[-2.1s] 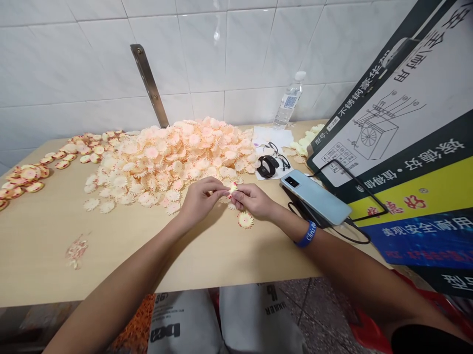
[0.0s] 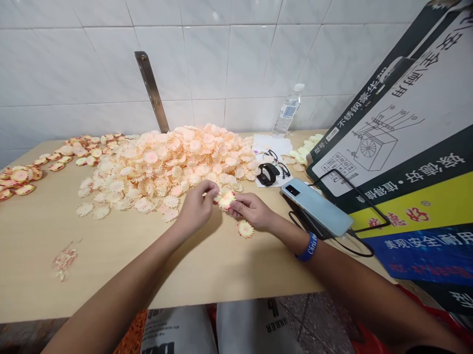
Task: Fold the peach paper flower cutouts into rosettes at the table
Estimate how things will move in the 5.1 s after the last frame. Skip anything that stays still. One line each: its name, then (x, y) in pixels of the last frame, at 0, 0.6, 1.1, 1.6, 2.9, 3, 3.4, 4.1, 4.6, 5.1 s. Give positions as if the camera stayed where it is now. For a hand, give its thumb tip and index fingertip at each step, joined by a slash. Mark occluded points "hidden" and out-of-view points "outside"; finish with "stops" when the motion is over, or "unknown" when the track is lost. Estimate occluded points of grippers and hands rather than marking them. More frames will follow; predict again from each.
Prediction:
small stack of peach paper flower cutouts: (226, 200) (230, 198) (232, 189) (232, 192) (244, 176) (243, 176) (233, 191) (230, 196) (228, 195) (225, 198)
left hand: (216, 190)/(217, 196) (204, 174)/(199, 179) (220, 186)/(221, 184) (221, 188)/(211, 198) (202, 179)/(202, 178) (201, 179)/(201, 172) (227, 194)/(232, 192) (228, 196)/(229, 201) (228, 196)/(222, 201) (219, 185)/(214, 195)
right hand: (228, 202)/(233, 214) (231, 200)/(233, 212) (232, 195)/(228, 203) (232, 200)/(223, 204) (241, 183)/(243, 195) (240, 183)/(237, 191) (230, 198)/(226, 207) (228, 203)/(223, 211) (228, 203)/(223, 212) (228, 203)/(230, 214)

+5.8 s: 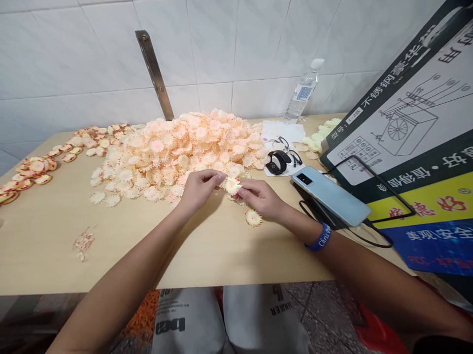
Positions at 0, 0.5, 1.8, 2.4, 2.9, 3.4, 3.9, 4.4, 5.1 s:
left hand: (224, 174)/(224, 180) (233, 181)/(235, 179) (230, 183)/(234, 189) (236, 188)/(236, 194) (229, 185)/(227, 189) (226, 175)/(225, 179) (233, 187)/(237, 189) (236, 193)/(227, 194) (232, 184)/(220, 187)

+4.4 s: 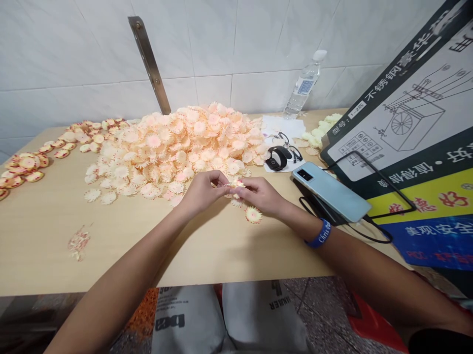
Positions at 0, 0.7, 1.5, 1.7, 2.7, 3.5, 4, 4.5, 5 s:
left hand: (236, 189)/(226, 191) (232, 180)/(220, 184) (240, 187)/(237, 185) (230, 179)/(230, 184) (238, 182)/(238, 179) (229, 176)/(231, 175) (234, 183)/(237, 188) (233, 183)/(237, 184) (230, 182)/(231, 187)
right hand: (233, 188)/(240, 199) (233, 187)/(242, 198) (235, 178)/(245, 191) (233, 181)/(244, 191) (237, 177)/(245, 188) (237, 177)/(246, 188) (236, 182)/(243, 192) (233, 184)/(238, 193) (233, 185)/(241, 195)

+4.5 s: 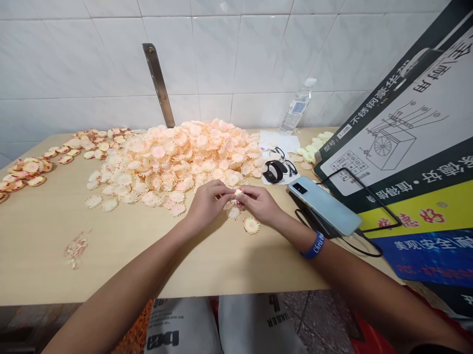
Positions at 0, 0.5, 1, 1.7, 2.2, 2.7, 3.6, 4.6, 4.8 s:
left hand: (233, 194)/(237, 196) (230, 193)/(231, 198) (228, 190)/(228, 197) (234, 196)/(232, 201) (236, 196)/(229, 201) (231, 190)/(224, 196) (224, 196)/(229, 193) (235, 205)/(227, 201) (234, 203)/(225, 199)

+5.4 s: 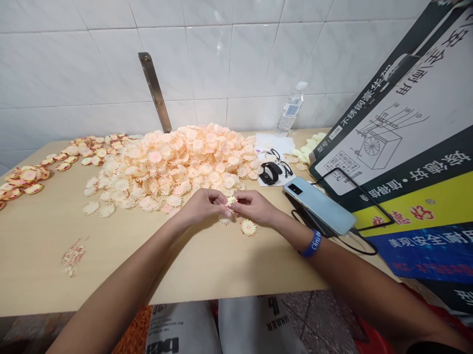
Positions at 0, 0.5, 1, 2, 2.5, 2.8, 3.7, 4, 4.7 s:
small stack of peach paper flower cutouts: (231, 201) (233, 195) (232, 194) (236, 191) (235, 194) (235, 196) (229, 194) (226, 194) (218, 194)
left hand: (233, 213)/(226, 211) (220, 186)/(219, 184) (207, 178)/(206, 184) (209, 180)/(207, 187) (234, 201)/(236, 200) (233, 200)/(234, 204) (227, 194)/(233, 197) (224, 194)/(226, 196) (222, 194)/(219, 198)
right hand: (226, 207)/(237, 212) (231, 195)/(238, 203) (232, 191)/(238, 202) (235, 187)/(244, 198) (231, 194)/(239, 202) (232, 194)/(239, 202) (230, 195)/(230, 200) (230, 196)/(228, 200) (228, 199)/(228, 206)

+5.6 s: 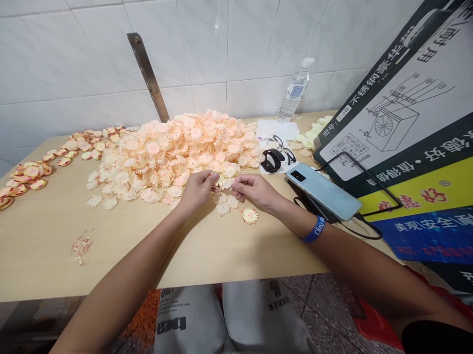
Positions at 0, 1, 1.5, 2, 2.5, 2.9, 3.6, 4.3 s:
small stack of peach paper flower cutouts: (217, 184) (222, 188) (212, 176) (222, 187) (217, 185) (216, 185) (207, 176) (221, 187)
left hand: (220, 175)/(216, 187) (232, 191)/(229, 189) (223, 178)/(214, 178) (231, 183)/(225, 192) (232, 184)/(218, 194) (232, 186)/(221, 191) (214, 169)/(211, 173) (232, 184)/(218, 193)
right hand: (229, 185)/(235, 192) (227, 188)/(231, 194) (231, 182)/(235, 183) (228, 185)/(232, 191) (226, 190)/(228, 191) (226, 192)/(226, 188) (237, 177)/(236, 177) (227, 188)/(226, 184)

